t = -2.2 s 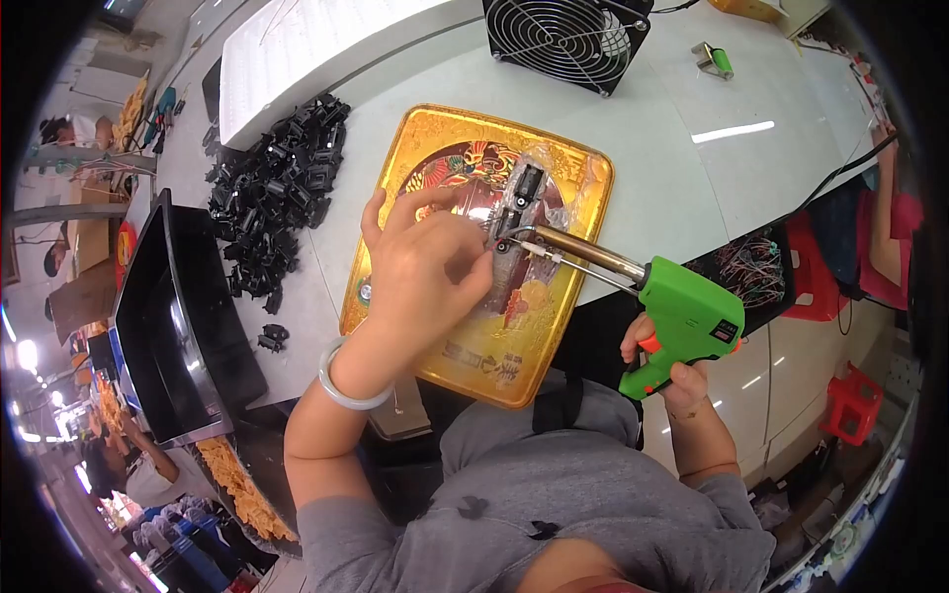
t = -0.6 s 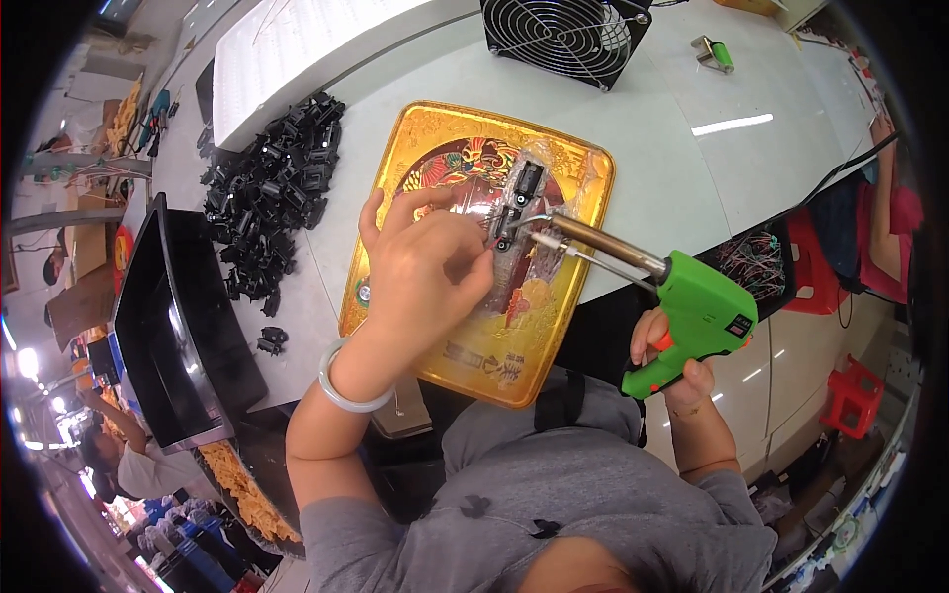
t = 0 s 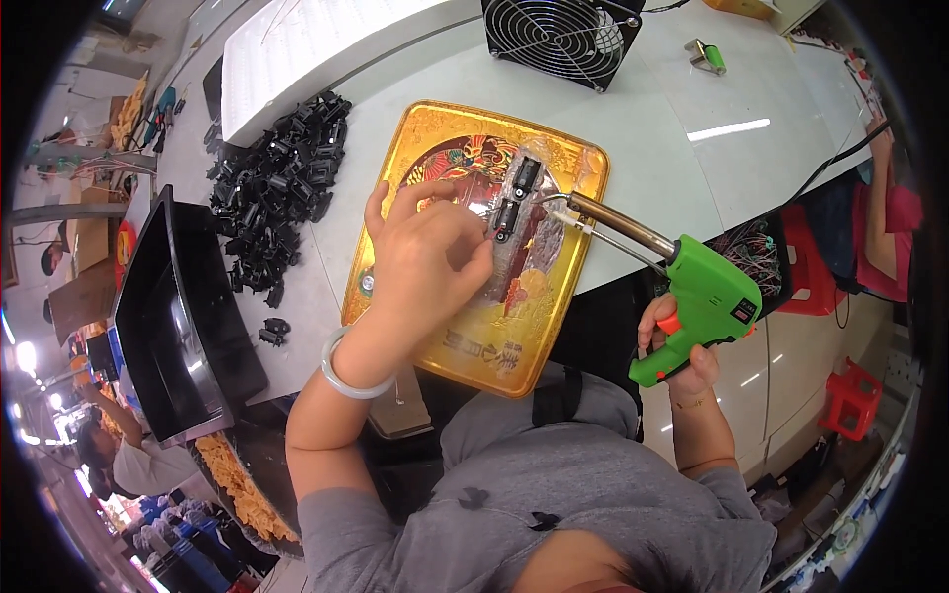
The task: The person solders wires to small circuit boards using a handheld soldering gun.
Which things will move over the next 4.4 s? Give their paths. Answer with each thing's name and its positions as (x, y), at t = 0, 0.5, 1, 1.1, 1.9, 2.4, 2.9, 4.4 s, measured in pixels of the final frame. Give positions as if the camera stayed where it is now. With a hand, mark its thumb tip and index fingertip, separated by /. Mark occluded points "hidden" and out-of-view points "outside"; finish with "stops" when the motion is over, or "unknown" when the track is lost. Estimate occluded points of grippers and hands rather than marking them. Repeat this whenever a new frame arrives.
green soldering gun: (709, 291) (706, 259) (678, 192) (664, 181) (666, 173) (666, 173) (667, 180) (633, 206)
green circuit board with wires: (368, 282) (406, 256) (447, 231) (437, 223) (286, 272) (119, 309) hidden hidden
black plastic socket: (504, 219) (504, 219) (504, 219) (504, 219) (381, 251) hidden hidden hidden
right hand: (701, 353)/(656, 311) (702, 328)/(651, 272) (674, 278)/(614, 219) (670, 266)/(609, 208) (662, 243)/(626, 188) (665, 247)/(628, 192) (654, 256)/(624, 187) (627, 280)/(587, 216)

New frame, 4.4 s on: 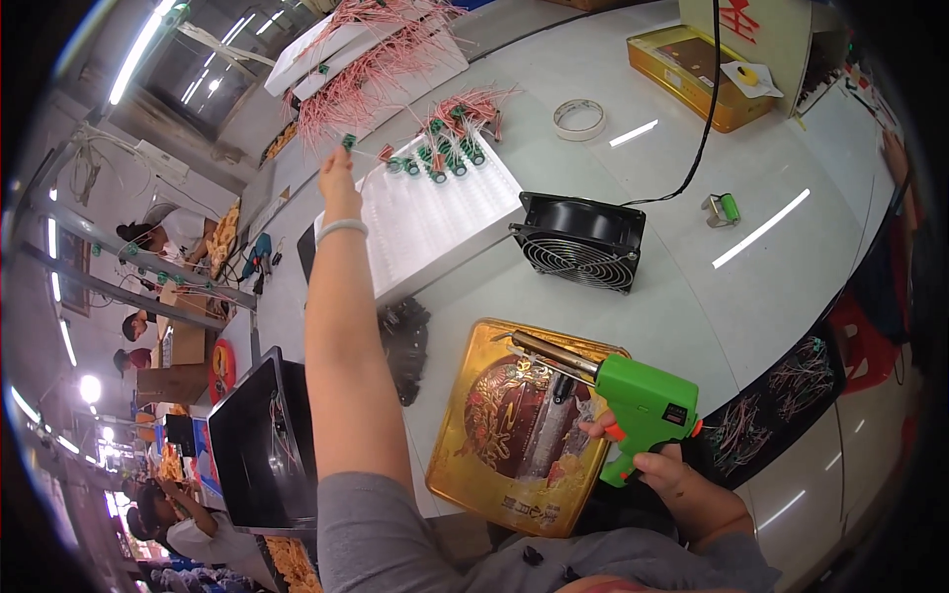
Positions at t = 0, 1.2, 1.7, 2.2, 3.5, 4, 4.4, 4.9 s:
green soldering gun: (644, 400) (719, 401) (680, 513) (698, 469) (601, 527) (622, 529) (674, 541) (666, 514)
green circuit board with wires: (348, 144) outside (464, 572) (489, 581) (523, 587) (536, 583) (546, 580) (545, 574)
left hand: (343, 148)/(344, 150) (353, 589)/(360, 584) (435, 567)/(446, 566) (481, 572)/(497, 566) (532, 592)/outside (551, 582)/(539, 576) (559, 581)/(544, 574) (528, 580)/(530, 574)
right hand: (635, 460)/(607, 413) (684, 466)/(665, 400) (593, 560)/(609, 509) (603, 500)/(624, 455) outside/(534, 556) (540, 588)/(539, 536) (548, 587)/(552, 538) (560, 558)/(563, 522)

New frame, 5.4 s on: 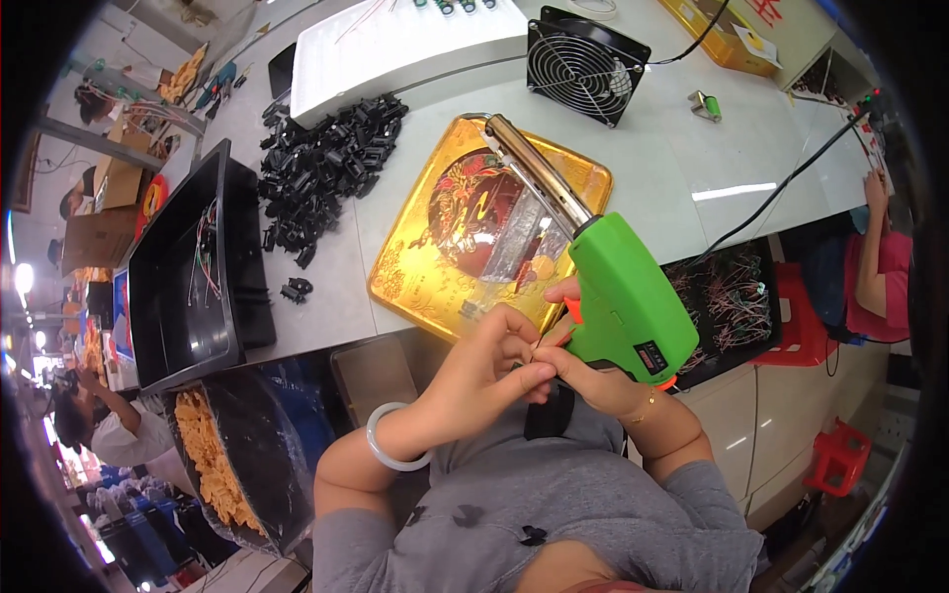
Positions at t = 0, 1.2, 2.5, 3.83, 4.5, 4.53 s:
green soldering gun: (626, 294) (670, 220) (680, 291) (667, 288) (664, 294) (664, 295)
gold tin lid: (483, 230) (502, 259) stops
green circuit board with wires: (534, 356) (470, 242) (408, 242) stops
left hand: (547, 371)/(535, 346) (483, 219)/(483, 222) (510, 210)/(503, 212) stops
right hand: (537, 358)/(544, 301) (644, 278)/(622, 225) (660, 340)/(631, 308) (646, 331)/(626, 327) (634, 338)/(615, 329) (635, 337)/(615, 328)

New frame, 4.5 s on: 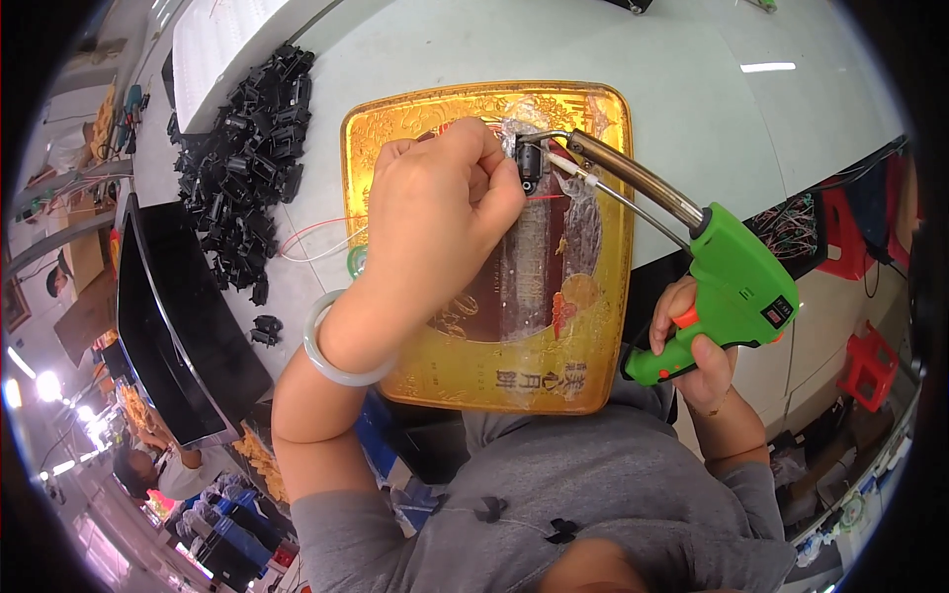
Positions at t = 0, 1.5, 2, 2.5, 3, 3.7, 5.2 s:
green soldering gun: (738, 276) (761, 286) (751, 270) (739, 269) (735, 271) (769, 267) (763, 271)
right hand: (701, 344)/(672, 315) (749, 360)/(685, 289) (743, 346)/(687, 310) (732, 337)/(680, 319) (724, 339)/(675, 324) (761, 337)/(697, 281) (750, 345)/(687, 271)

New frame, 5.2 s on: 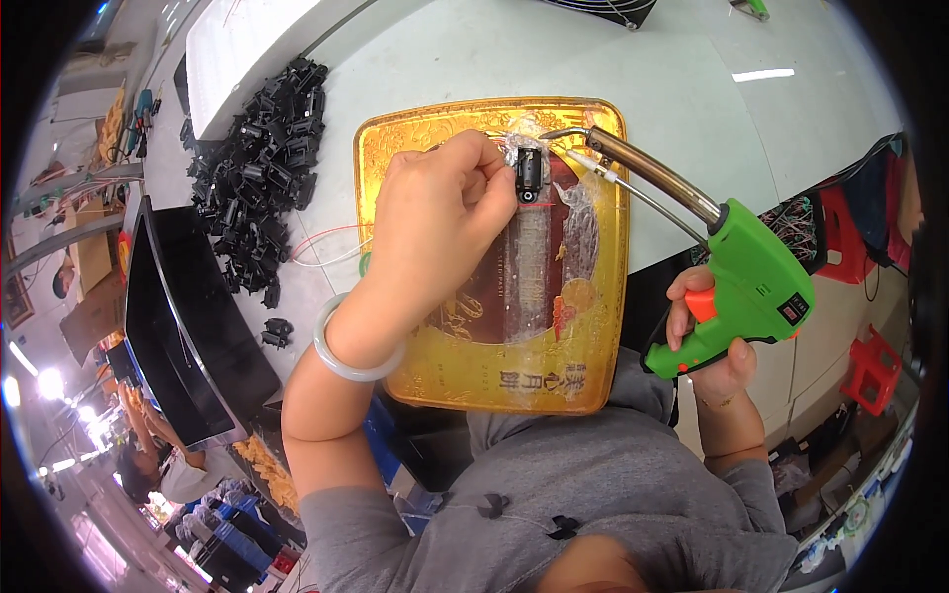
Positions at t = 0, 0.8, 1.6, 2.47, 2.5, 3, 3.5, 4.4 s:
green soldering gun: (756, 273) (741, 230) (779, 303) (758, 283) (758, 281) (754, 296) (750, 307) (780, 164)
gold tin lid: (497, 256) (493, 262) (491, 277) stops
green circuit board with wires: (365, 261) (355, 266) (425, 222) (420, 222) (419, 223) (364, 282) stops
left hand: (501, 177)/(488, 186) (500, 260)/(496, 252) (504, 253)/(499, 251) (505, 254)/(496, 261) (506, 255)/(496, 261) (509, 255)/(497, 264) (507, 256)/(496, 260) (504, 251)/(494, 256)
right hand: (744, 344)/(683, 276) (727, 330)/(662, 244) (779, 377)/(714, 319) (772, 352)/(710, 334) (772, 352)/(709, 333) (761, 365)/(704, 345) (752, 375)/(699, 354) (796, 269)/(690, 174)

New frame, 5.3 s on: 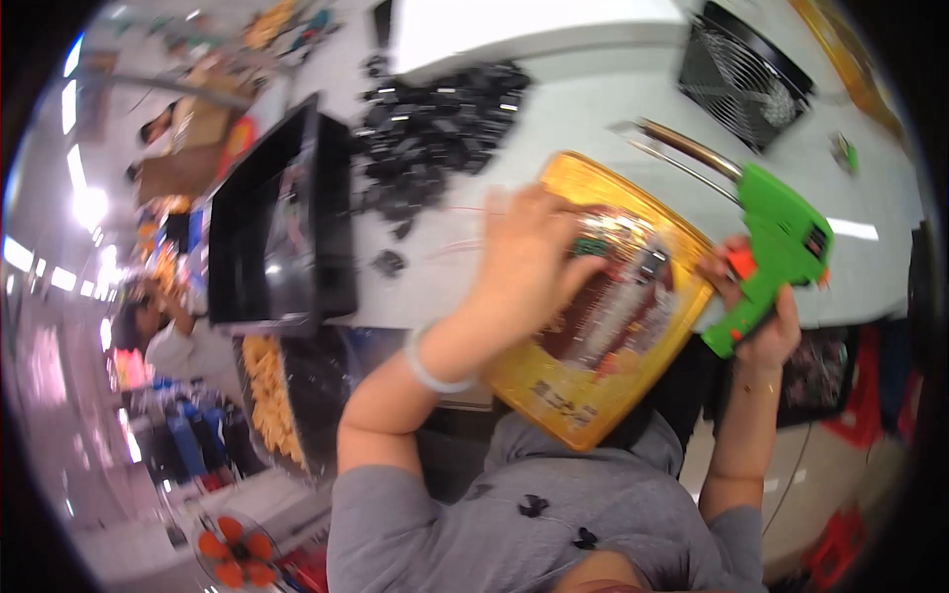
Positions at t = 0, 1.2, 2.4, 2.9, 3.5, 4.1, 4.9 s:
green soldering gun: (781, 230) (779, 231) (879, 419) (850, 219) (817, 210) stops
gold tin lid: (593, 299) (593, 299) (620, 269) (631, 235) (623, 236) (601, 241) (601, 241)
green circuit board with wires: (590, 248) (300, 184) hidden hidden hidden hidden hidden
left hand: (584, 258)/(578, 229) (289, 170)/(283, 187) (543, 266)/(539, 186) (563, 208)/(578, 136) (572, 190)/(586, 136) (478, 156)/(483, 136) (508, 192)/(518, 185)
right hand: (788, 289)/(739, 240) (789, 287)/(745, 246) (835, 452)/(850, 374) (848, 258)/(858, 209) (828, 260)/(848, 203) (628, 196)/(612, 173) (578, 144)/(586, 151)

